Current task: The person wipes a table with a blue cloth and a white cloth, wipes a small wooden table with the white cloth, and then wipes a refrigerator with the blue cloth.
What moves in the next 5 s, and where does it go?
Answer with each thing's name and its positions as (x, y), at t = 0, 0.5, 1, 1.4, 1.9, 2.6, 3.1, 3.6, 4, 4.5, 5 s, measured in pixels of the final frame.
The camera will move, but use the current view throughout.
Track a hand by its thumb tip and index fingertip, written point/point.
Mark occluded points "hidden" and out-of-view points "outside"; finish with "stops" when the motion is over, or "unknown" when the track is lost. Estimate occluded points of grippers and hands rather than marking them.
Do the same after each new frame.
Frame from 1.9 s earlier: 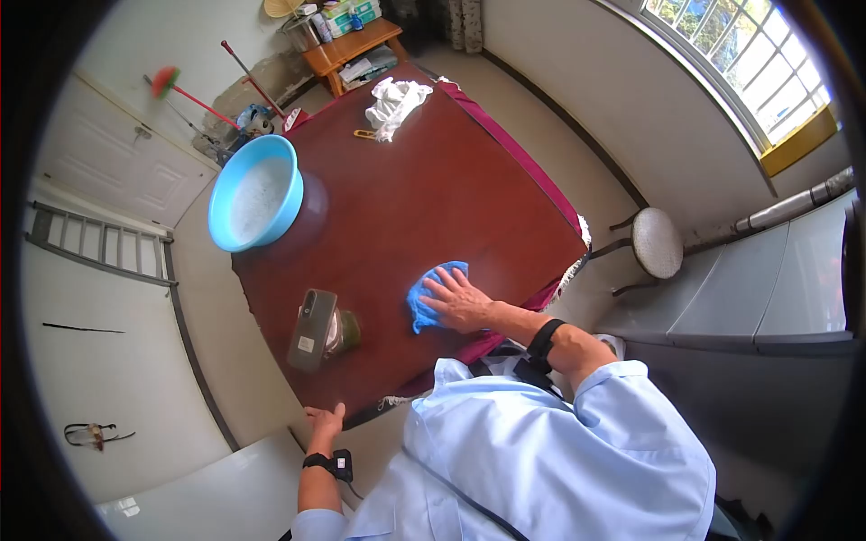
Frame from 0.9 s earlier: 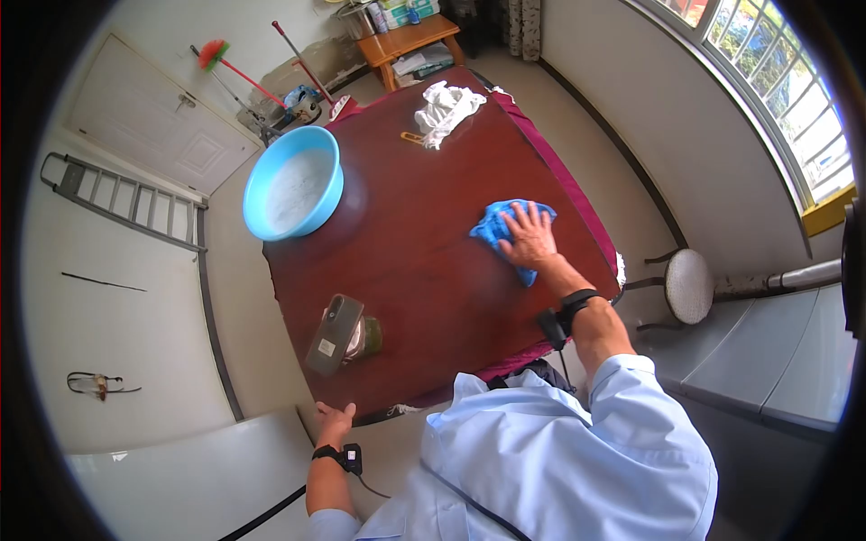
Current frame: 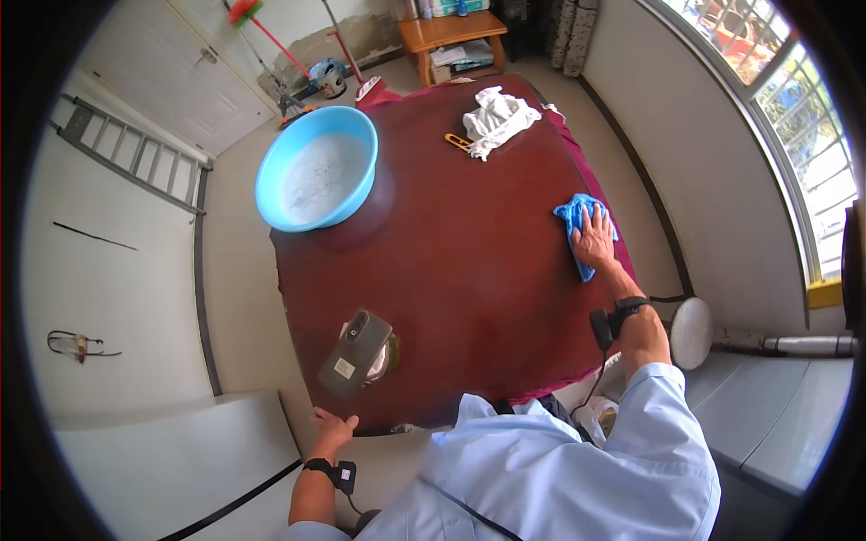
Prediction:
blue cloth: (585, 225) (541, 158) (450, 220) (422, 293) (533, 184) (398, 197) (396, 294) (443, 221) (325, 256) (303, 298) (359, 294)
right hand: (576, 231)/(586, 205) (533, 161)/(538, 139) (457, 244)/(444, 219) (433, 319)/(415, 296) (528, 196)/(530, 168) (397, 216)/(388, 191) (410, 322)/(389, 301) (448, 233)/(435, 208) (336, 271)/(316, 252) (321, 305)/(300, 303) (387, 305)/(361, 308)

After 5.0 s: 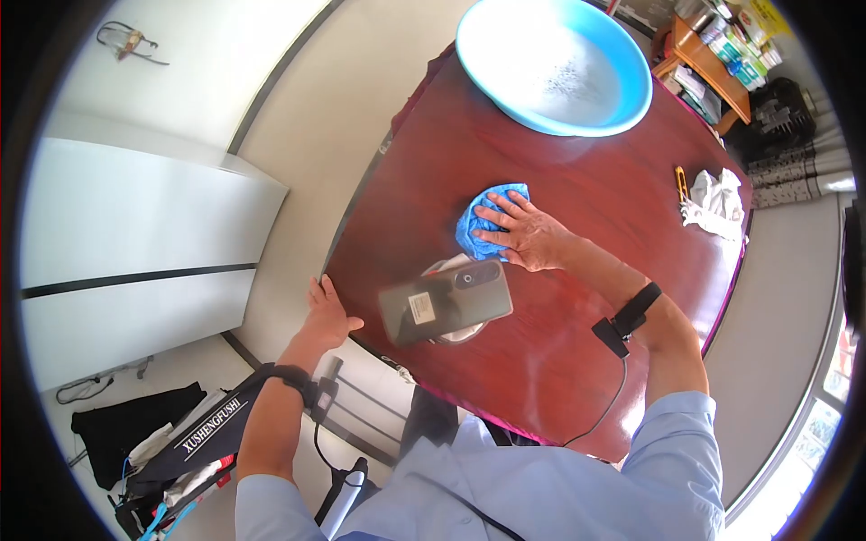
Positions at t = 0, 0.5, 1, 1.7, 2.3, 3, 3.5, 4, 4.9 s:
blue cloth: (489, 220) (500, 342) (382, 333) (364, 235) (430, 96) (366, 183) (305, 306) (309, 335) (510, 344)
left hand: (360, 322)/(321, 279) (361, 318)/(326, 281) (363, 310)/(328, 276) (312, 317)/(322, 293) (277, 232)/(301, 254) (271, 216)/(275, 223) (272, 207)/(271, 211) (248, 207)/(249, 206) (256, 255)/(255, 261)
right hand: (504, 258)/(478, 236) (506, 378)/(488, 351) (386, 361)/(369, 334) (349, 247)/(365, 216) (414, 101)/(432, 76) (351, 204)/(356, 176) (293, 318)/(296, 303) (308, 351)/(314, 346) (483, 337)/(500, 316)

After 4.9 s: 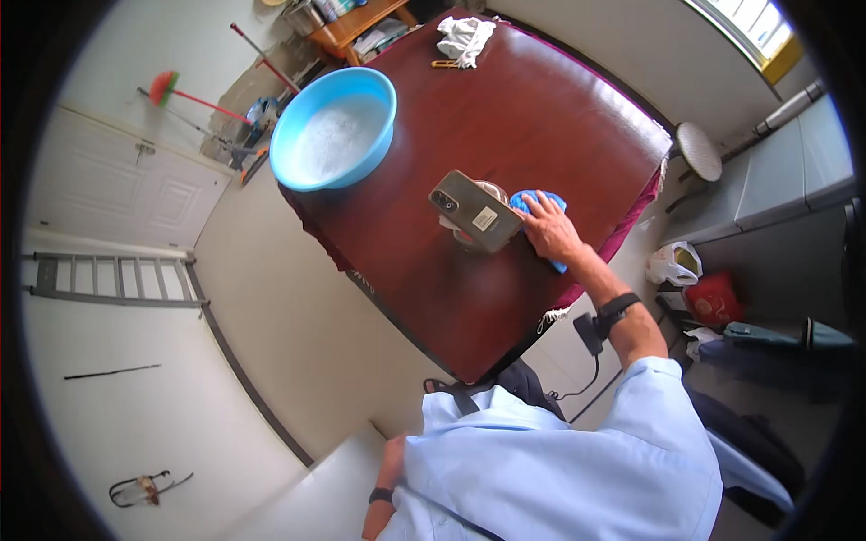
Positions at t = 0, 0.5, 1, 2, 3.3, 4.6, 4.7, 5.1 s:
blue cloth: (537, 208) (518, 174) (543, 231) (423, 258) (572, 254) (512, 302) (498, 322) (487, 336)
left hand: (404, 436)/(410, 441) (411, 434)/(416, 442) (407, 429)/(412, 430) (392, 446)/(396, 450) (397, 427)/(399, 434) (417, 419)/(421, 429) (417, 417)/(422, 427) (424, 430)/(426, 433)
right hand: (528, 231)/(512, 212) (515, 194)/(499, 177) (529, 254)/(513, 230) (427, 284)/(408, 266) (567, 276)/(558, 256) (511, 335)/(493, 315) (502, 352)/(480, 334) (496, 364)/(472, 356)

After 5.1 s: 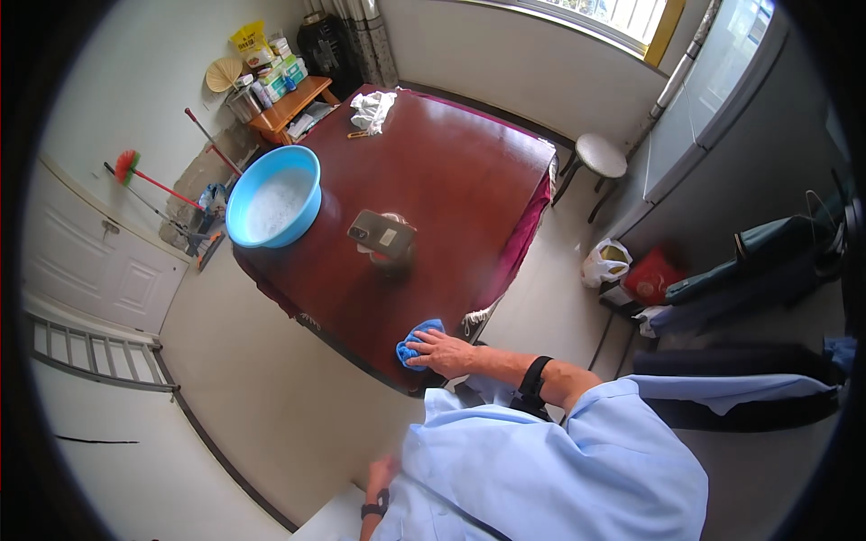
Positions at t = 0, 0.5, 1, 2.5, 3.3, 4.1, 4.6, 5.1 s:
blue cloth: (418, 342) (488, 225) (538, 147) (493, 130) (442, 299) (320, 310) (284, 282) (259, 267)
left hand: (389, 452)/(392, 456) (390, 387)/(384, 391) (418, 370)/(389, 393) (419, 366)/(389, 390) (421, 362)/(387, 388) (436, 483)/(442, 485) (345, 507)/(352, 507) (306, 500)/(311, 503)
right hand: (432, 366)/(409, 362) (494, 242)/(478, 230) (541, 158)/(531, 144) (486, 138)/(480, 123) (463, 323)/(435, 314) (328, 329)/(307, 318) (289, 300)/(273, 288) (262, 282)/(252, 270)

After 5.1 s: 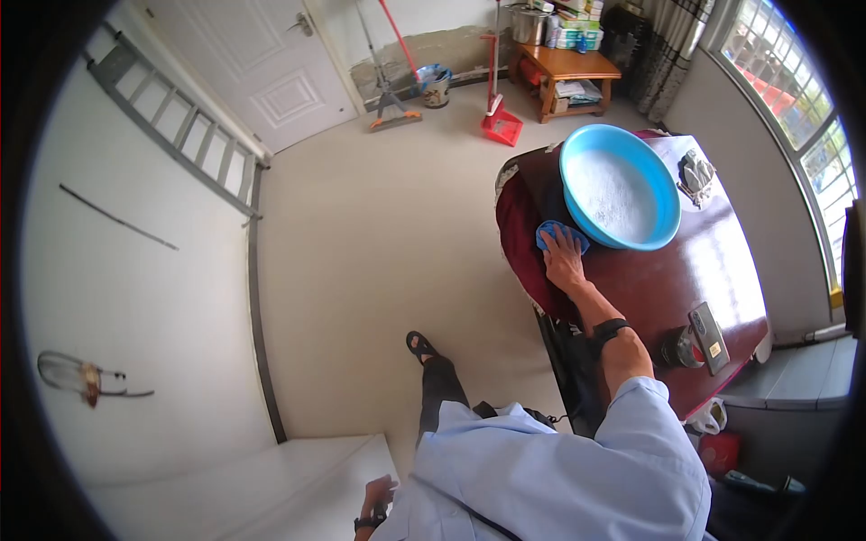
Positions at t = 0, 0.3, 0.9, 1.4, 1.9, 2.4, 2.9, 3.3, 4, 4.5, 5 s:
blue cloth: (559, 238) (542, 206) (529, 163) (554, 148) (590, 145) (626, 151) (683, 138) (694, 135) (692, 137) (652, 150) (654, 150)
left hand: (389, 478)/(392, 482) (325, 413)/(327, 419) (345, 238)/(344, 241) (363, 170)/(362, 170) (421, 93)/(421, 96) (493, 62)/(490, 67) (556, 62)/(553, 65) (588, 73)/(585, 75) (731, 136)/(727, 137) (701, 165)/(701, 183) (687, 173)/(684, 184)
right hand: (548, 254)/(545, 232) (529, 217)/(531, 198) (514, 167)/(517, 154) (547, 147)/(555, 138) (588, 140)/(600, 143) (635, 148)/(643, 157) (680, 133)/(687, 137) (691, 131)/(697, 134) (686, 135)/(695, 139) (644, 147)/(651, 155) (647, 147)/(653, 155)

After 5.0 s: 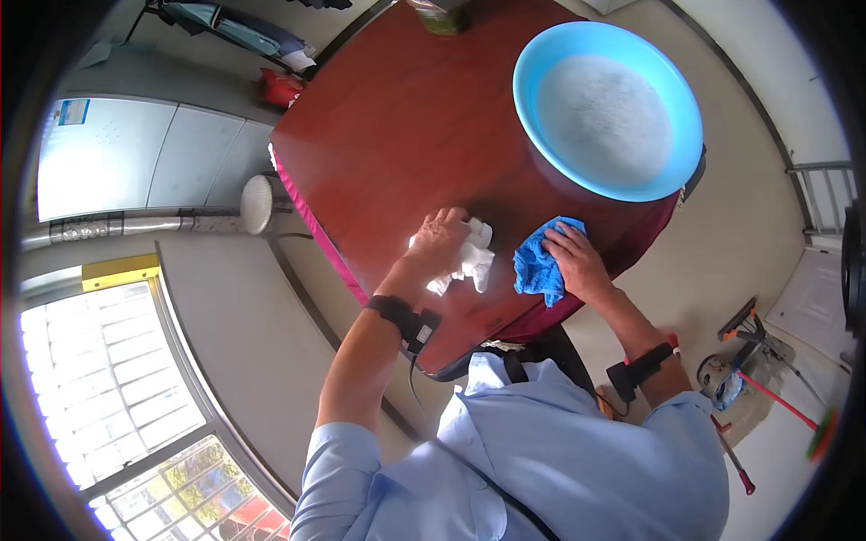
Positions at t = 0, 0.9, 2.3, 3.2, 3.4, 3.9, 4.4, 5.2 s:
blue cloth: (545, 258) (389, 357) (472, 266) (345, 244) (336, 269) (382, 345) (410, 212) (395, 72)
white cloth: (461, 254) (391, 431) (435, 466) (415, 457) (392, 441) (340, 399) (310, 381) (286, 194)
left hand: (460, 258)/(466, 233) (384, 431)/(378, 425) (437, 470)/(427, 469) (413, 461)/(403, 461) (388, 448)/(379, 446) (334, 401)/(332, 395) (311, 372)/(308, 369) (271, 189)/(286, 170)
right hand: (560, 256)/(549, 241) (426, 363)/(400, 355) (495, 249)/(474, 233) (364, 252)/(347, 230) (364, 267)/(346, 248) (425, 333)/(418, 311) (454, 209)/(457, 185) (325, 208)/(332, 197)

